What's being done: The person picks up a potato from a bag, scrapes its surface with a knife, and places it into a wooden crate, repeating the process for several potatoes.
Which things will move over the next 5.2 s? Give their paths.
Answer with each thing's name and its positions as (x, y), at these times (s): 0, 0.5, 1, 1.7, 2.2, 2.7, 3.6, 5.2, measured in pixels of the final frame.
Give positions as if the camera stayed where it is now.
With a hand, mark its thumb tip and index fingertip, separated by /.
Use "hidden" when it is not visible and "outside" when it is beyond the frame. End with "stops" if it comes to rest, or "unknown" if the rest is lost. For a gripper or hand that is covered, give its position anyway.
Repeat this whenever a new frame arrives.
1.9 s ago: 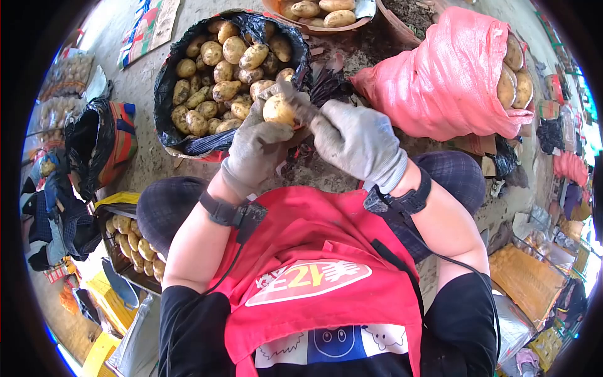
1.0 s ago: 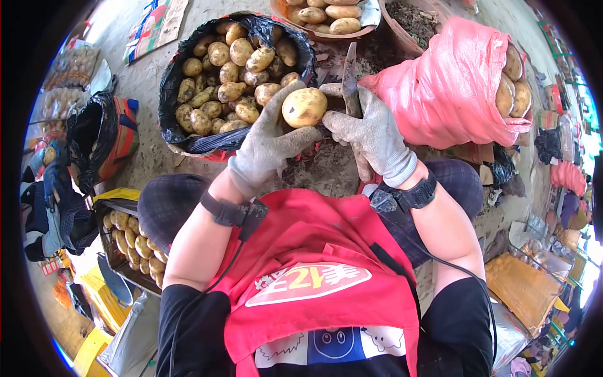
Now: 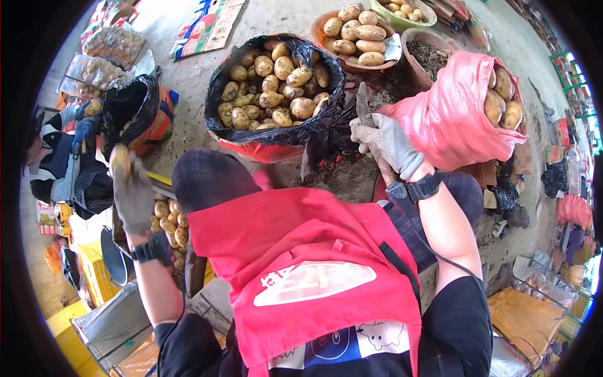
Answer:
knife with wooden handle: (368, 124) (363, 125) (365, 106) (361, 111) (373, 107) (376, 91) hidden (360, 87)
large oval potato: hidden hidden hidden (298, 49) hidden hidden hidden (331, 99)
left hand: (128, 171)/(131, 157) (126, 146)/(134, 132) (289, 65)/(273, 62) (286, 50)/(296, 57) (308, 56)/(302, 58) (321, 31)/(312, 23) (330, 43)/(328, 34) (325, 95)/(337, 93)
right hand: (356, 122)/(356, 127) (356, 132)/(351, 131) (361, 115)/(356, 112) (357, 118)/(353, 115) (367, 115)/(363, 107) (380, 100)/(373, 91) (393, 76)/(389, 77) (365, 94)/(366, 102)

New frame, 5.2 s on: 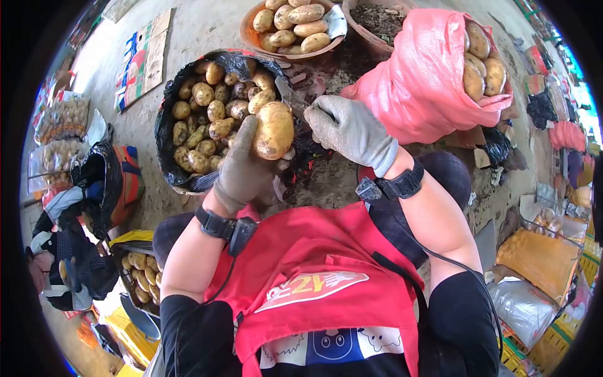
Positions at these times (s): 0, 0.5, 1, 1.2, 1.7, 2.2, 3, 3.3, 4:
knife with wooden handle: (301, 107) (285, 153) hidden hidden hidden (300, 134) (291, 153) (302, 123) (309, 115)
large oval potato: (273, 130) (269, 117) (268, 126) (264, 125) (273, 129) (281, 119) (281, 118) (281, 120) (276, 117)
left hand: (264, 131)/(279, 117) (257, 119)/(278, 115) (290, 151)/(272, 106) (278, 148)/(245, 112) (287, 150)/(261, 114) (299, 147)/(275, 101) (304, 152)/(292, 111) (302, 153)/(293, 113) (275, 112)/(293, 104)
right hand: (309, 115)/(315, 119) (297, 156)/(311, 156) (309, 132)/(323, 137) (317, 129)/(325, 135) (326, 137)/(334, 142) (311, 136)/(322, 142) (298, 154)/(314, 155) (308, 132)/(324, 135) (312, 123)/(329, 130)

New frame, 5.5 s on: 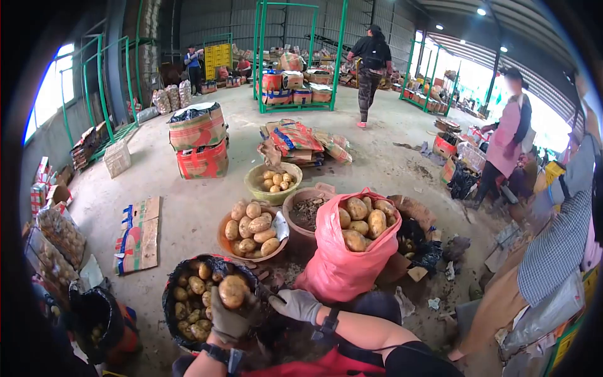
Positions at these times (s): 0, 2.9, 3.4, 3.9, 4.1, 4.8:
knife with wooden handle: (270, 295) hidden (267, 231) (256, 267) (270, 289) (268, 301)

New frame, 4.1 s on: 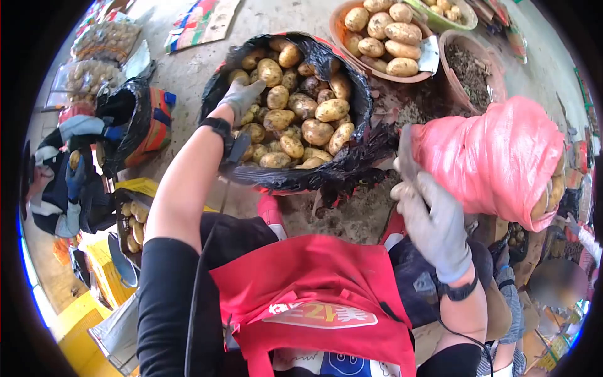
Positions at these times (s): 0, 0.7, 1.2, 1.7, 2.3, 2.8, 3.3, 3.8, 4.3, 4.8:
knife with wooden handle: (410, 172) (391, 192) (416, 221) (420, 195) (412, 187) (396, 180) (383, 206) (386, 198) (401, 219) (419, 173)
large dirt-speckled potato: (269, 72) (291, 79) (375, 214) (382, 175) (362, 167) (355, 166) (142, 343) hidden hidden hidden
left hand: (263, 80)/(245, 79) (270, 60)/(308, 79) (367, 250)/(369, 178) (378, 216)/(388, 177) (366, 202)/(363, 143) (365, 198)/(350, 134) (167, 368)/(116, 307) outside (88, 304)/(87, 282) (305, 117)/(301, 98)
right hand: (407, 189)/(402, 168) (391, 203)/(390, 179) (408, 216)/(387, 211) (417, 188)/(397, 179) (393, 187)/(387, 166) (401, 187)/(388, 191) (379, 193)/(371, 193) (382, 190)/(373, 190) (393, 218)/(385, 207) (418, 178)/(402, 164)

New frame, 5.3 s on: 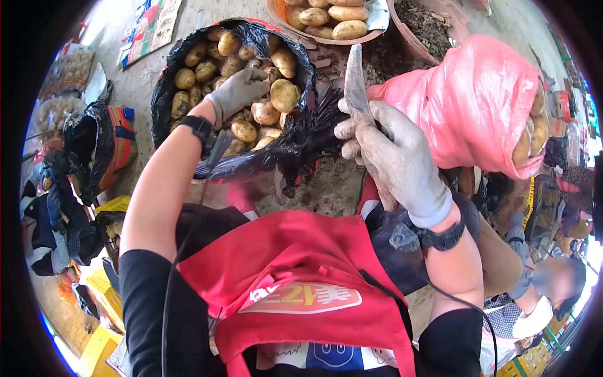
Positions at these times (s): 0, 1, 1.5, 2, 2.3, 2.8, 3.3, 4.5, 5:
knife with wooden handle: (362, 118) (371, 118) (342, 181) (364, 140) (333, 147) (322, 167) (363, 160) (314, 186) (353, 158)
oval yellow potato: (285, 94) (287, 71) (296, 161) (300, 149) (295, 140) (298, 143) (312, 159) (303, 143) (157, 248)
left hand: (268, 85)/(269, 78) (296, 84)/(290, 68) (300, 200)/(301, 122) (315, 192)/(298, 116) (311, 175)/(292, 111) (298, 175)/(294, 117) (311, 189)/(307, 134) (312, 173)/(296, 121) (188, 290)/(128, 224)
right hand: (360, 122)/(346, 109) (369, 127)/(357, 115) (345, 164)/(317, 163) (363, 144)/(346, 144) (336, 163)/(345, 168) (331, 178)/(343, 183) (351, 144)/(338, 153) (325, 198)/(331, 197) (348, 143)/(326, 138)

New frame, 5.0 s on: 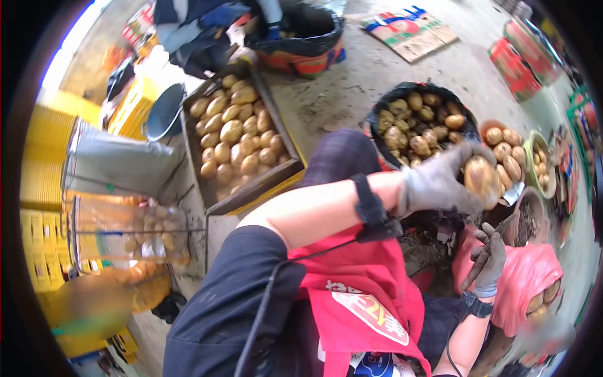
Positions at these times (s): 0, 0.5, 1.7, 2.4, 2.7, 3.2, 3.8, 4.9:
knife with wooden handle: (491, 243) (474, 249) (506, 223) (502, 229) (510, 227) (493, 255) (501, 241) (499, 239)
smooth oblong yellow potato: hidden hidden hidden (473, 159) (495, 183) (486, 239) (492, 221) (482, 221)
left hand: (482, 211)/(495, 163) (219, 178)/(222, 175) (504, 107)/(506, 106) (466, 160)/(470, 159) (488, 196)/(491, 184) (486, 230)/(491, 223) (486, 226)/(494, 204) (480, 239)/(491, 207)
right hand: (499, 235)/(486, 226) (481, 240)/(472, 235) (504, 227)/(503, 224) (499, 235)/(501, 229) (505, 234)/(497, 229) (497, 247)/(486, 239) (503, 237)/(492, 225) (498, 232)/(489, 228)

